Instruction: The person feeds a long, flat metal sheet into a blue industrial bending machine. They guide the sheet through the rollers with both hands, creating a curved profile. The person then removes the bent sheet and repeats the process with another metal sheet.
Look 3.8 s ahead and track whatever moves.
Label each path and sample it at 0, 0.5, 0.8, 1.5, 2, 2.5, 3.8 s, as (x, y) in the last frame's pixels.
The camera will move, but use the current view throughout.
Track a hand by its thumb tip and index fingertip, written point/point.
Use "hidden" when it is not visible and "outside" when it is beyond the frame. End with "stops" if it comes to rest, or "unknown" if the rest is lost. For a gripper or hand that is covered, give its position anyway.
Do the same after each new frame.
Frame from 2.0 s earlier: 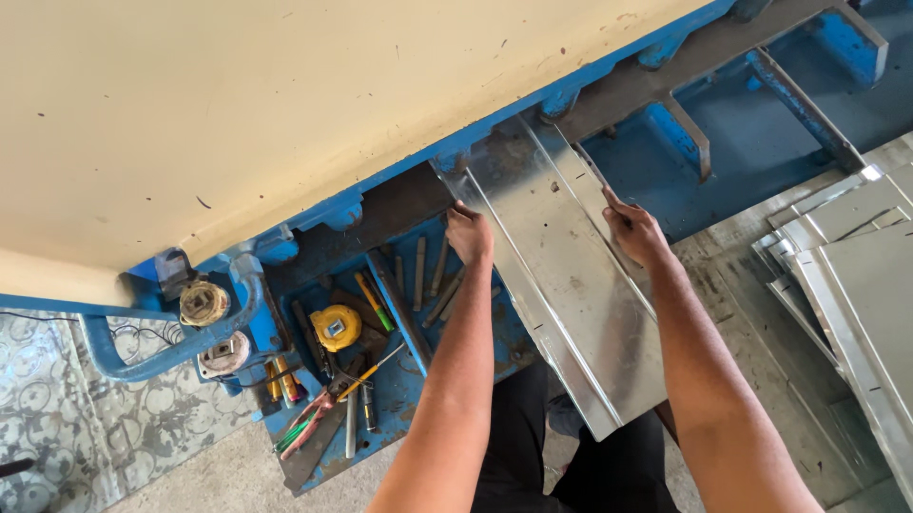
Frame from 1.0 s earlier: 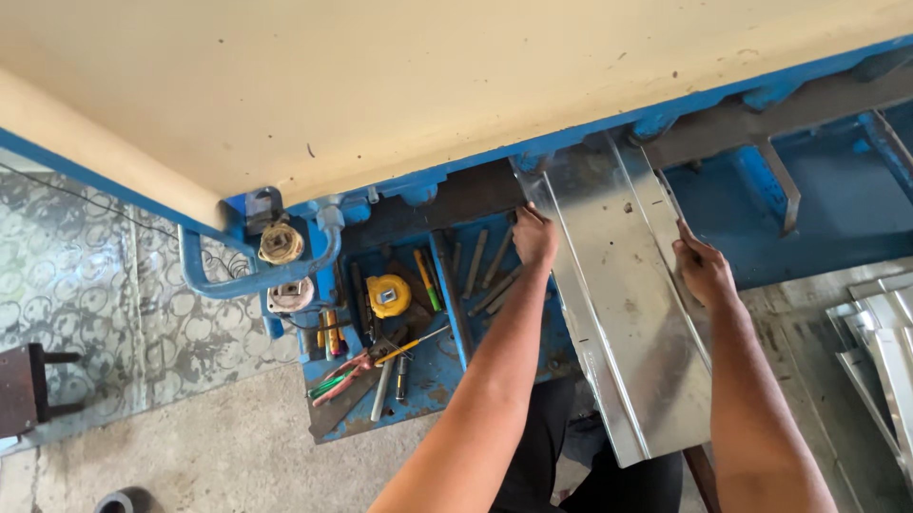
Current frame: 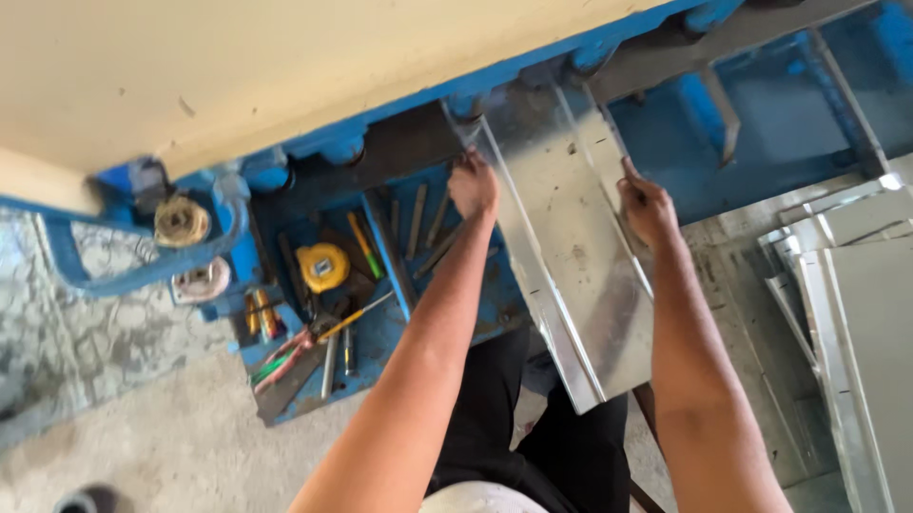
long galvanized metal sheet with ridges: (573, 237) (569, 240) (567, 246) (561, 225) (540, 185) (535, 196) (531, 182)
left hand: (466, 149)/(470, 159) (467, 148)/(471, 162) (472, 168)/(462, 175) (531, 295)/(525, 293) (483, 214)/(474, 210) (462, 214)/(468, 205) (454, 162)/(461, 172)
right hand: (617, 185)/(622, 162) (619, 187)/(624, 162) (612, 189)/(617, 164) (621, 178)/(628, 155) (602, 202)/(625, 161) (593, 269)/(613, 195) (594, 261)/(622, 196)

